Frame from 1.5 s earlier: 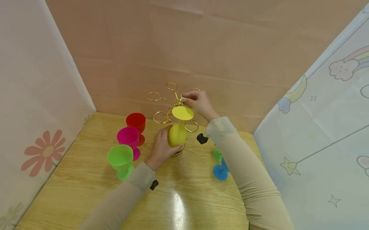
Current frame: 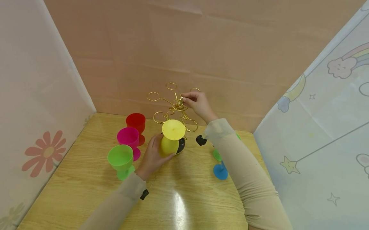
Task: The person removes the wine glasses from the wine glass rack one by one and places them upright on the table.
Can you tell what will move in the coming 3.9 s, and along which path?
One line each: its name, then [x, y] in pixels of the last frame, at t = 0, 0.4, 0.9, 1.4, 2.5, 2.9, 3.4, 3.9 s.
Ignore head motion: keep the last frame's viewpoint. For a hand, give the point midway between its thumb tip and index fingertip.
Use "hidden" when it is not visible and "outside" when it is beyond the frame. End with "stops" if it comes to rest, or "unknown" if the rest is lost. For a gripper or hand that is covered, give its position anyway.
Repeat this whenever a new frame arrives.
yellow plastic wine glass: hidden [171, 145] [175, 151] [177, 153] [178, 156] [178, 156] [180, 159] hidden

